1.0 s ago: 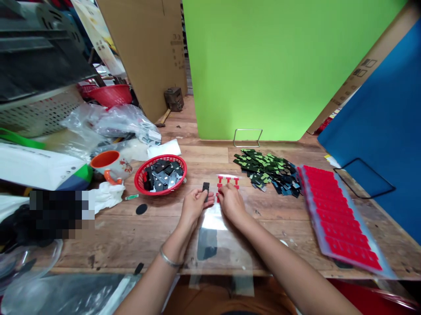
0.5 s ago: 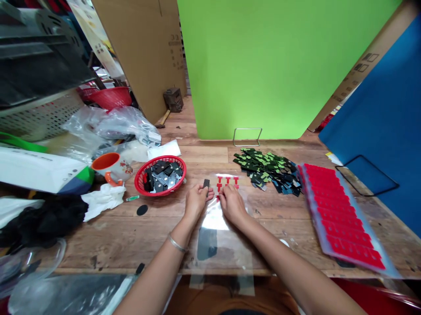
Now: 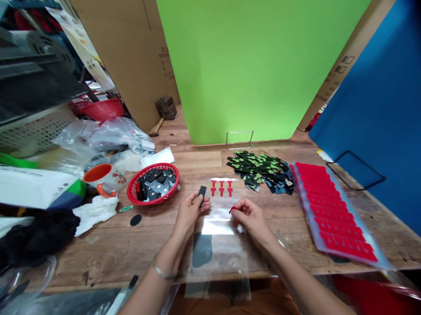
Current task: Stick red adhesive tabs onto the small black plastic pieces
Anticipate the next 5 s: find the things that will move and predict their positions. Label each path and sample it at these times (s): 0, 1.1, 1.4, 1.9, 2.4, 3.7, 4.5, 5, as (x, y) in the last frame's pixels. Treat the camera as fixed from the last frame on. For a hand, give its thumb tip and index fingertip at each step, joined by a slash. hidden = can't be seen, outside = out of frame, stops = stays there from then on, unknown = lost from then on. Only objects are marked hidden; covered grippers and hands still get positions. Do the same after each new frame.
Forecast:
small black plastic piece: (202, 192) (223, 223) (223, 224) (224, 224) (224, 224) (225, 224) (197, 203) hidden
red adhesive tab: (232, 209) (226, 225) (226, 227) (226, 226) (226, 224) (227, 222) (197, 200) hidden
left hand: (203, 196)/(205, 195) (228, 230)/(225, 218) (229, 231)/(227, 219) (229, 232)/(228, 220) (230, 231)/(227, 218) (230, 227)/(229, 223) (196, 206)/(196, 199) (201, 206)/(200, 196)
right hand: (231, 210)/(235, 209) (229, 226)/(232, 224) (229, 226)/(231, 224) (229, 226)/(231, 224) (229, 227)/(231, 224) (231, 221)/(232, 222) (234, 215)/(229, 224) (229, 211)/(226, 216)

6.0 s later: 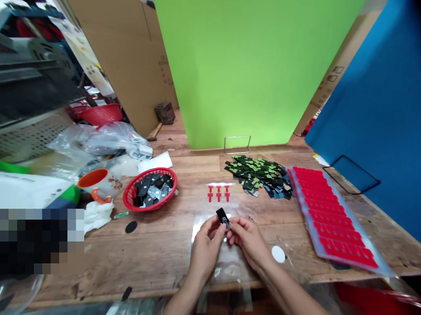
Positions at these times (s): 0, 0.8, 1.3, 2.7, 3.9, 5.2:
small black plastic piece: (222, 217) (218, 236) (184, 231) (208, 196) (214, 191) (224, 223)
red adhesive tab: (227, 196) (227, 196) (227, 196) hidden hidden (233, 222)
left hand: (224, 225)/(225, 218) (224, 240)/(225, 235) (177, 234)/(180, 231) (212, 196)/(210, 199) (218, 186)/(216, 188) (230, 228)/(227, 219)
right hand: (230, 222)/(228, 224) (232, 232)/(226, 223) (191, 227)/(189, 230) (231, 194)/(229, 194) (229, 195)/(229, 196) (232, 225)/(236, 223)

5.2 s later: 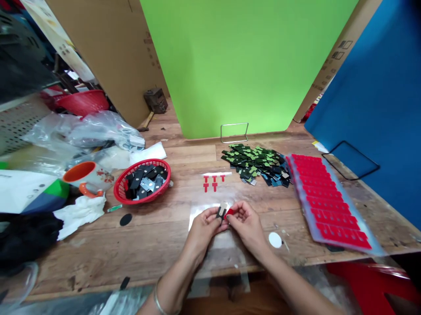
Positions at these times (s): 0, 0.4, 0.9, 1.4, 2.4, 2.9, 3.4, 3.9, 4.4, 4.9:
left hand: (226, 218)/(223, 209) (228, 225)/(226, 216) (228, 225)/(227, 216) (229, 225)/(227, 216) (228, 221)/(228, 216) (228, 221)/(227, 216) (222, 219)/(224, 214) (169, 192)/(162, 178) (219, 235)/(223, 217) (223, 215)/(222, 210)
right hand: (228, 215)/(233, 213) (226, 219)/(230, 216) (226, 219)/(229, 216) (226, 219)/(229, 216) (231, 213)/(228, 214) (229, 213)/(230, 210) (233, 208)/(230, 219) (230, 204)/(227, 211) (248, 174)/(250, 178) (236, 206)/(232, 205)

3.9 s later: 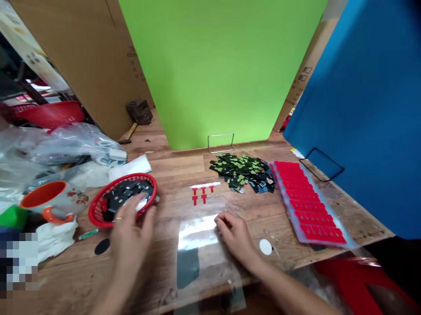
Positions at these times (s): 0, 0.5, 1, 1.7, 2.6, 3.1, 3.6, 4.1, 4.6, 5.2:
small black plastic piece: hidden hidden (217, 223) (206, 233) (176, 209) (189, 195) (189, 194) (191, 196) (207, 234) (208, 233)
red adhesive tab: (204, 198) (204, 198) (204, 198) (204, 198) (204, 198) (203, 199) (209, 202) (215, 206) (212, 234) (211, 234)
left hand: (156, 209)/(149, 195) (212, 250)/(215, 229) (214, 227)/(213, 222) (213, 239)/(215, 236) (178, 211)/(179, 212) (193, 193)/(190, 195) (193, 194)/(190, 195) (195, 200)/(194, 197) (215, 242)/(212, 231) (216, 243)/(213, 230)
right hand: (221, 216)/(218, 223) (237, 184)/(239, 187) (227, 217)/(223, 216) (216, 237)/(209, 230) (206, 196)/(203, 196) (208, 195)/(205, 195) (206, 198)/(202, 195) (215, 207)/(219, 205) (213, 236)/(216, 233) (212, 235)/(215, 233)

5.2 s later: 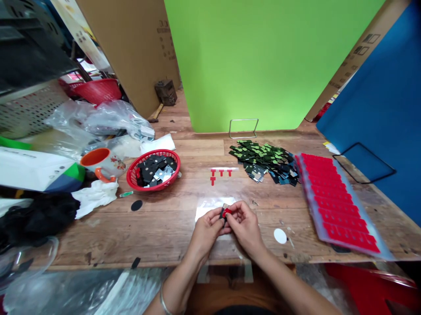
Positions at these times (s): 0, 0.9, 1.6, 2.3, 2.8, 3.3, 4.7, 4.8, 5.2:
right hand: (228, 213)/(231, 212) (232, 212)/(231, 213) (232, 209)/(237, 199) (282, 221)/(271, 216) (269, 174)/(266, 176) (256, 177)/(258, 172) (274, 181)/(269, 183) stops

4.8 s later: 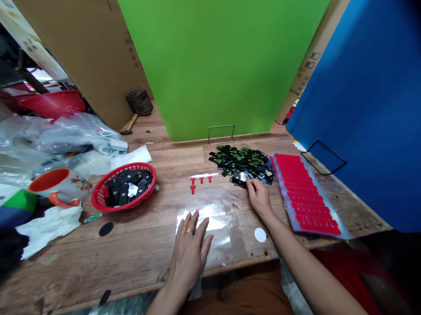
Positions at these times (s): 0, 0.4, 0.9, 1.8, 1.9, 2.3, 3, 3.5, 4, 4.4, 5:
small black plastic piece: hidden hidden hidden hidden hidden hidden hidden hidden hidden (243, 185) (210, 217)
left hand: (207, 236)/(208, 220) (207, 236)/(208, 220) (207, 236)/(208, 221) (210, 237)/(209, 221) (210, 237)/(209, 221) (209, 237)/(209, 221) (209, 236)/(209, 221) (209, 236)/(208, 221) (208, 237)/(208, 222) (208, 237)/(208, 222) (201, 220)/(206, 218)
right hand: (250, 184)/(247, 186) (250, 184)/(247, 187) (249, 185)/(246, 188) (250, 186)/(247, 188) (250, 186)/(247, 188) (250, 186)/(247, 188) (249, 187)/(247, 189) (247, 189)/(246, 190) (246, 188)/(245, 190) (245, 189)/(244, 191) (222, 213)/(215, 214)

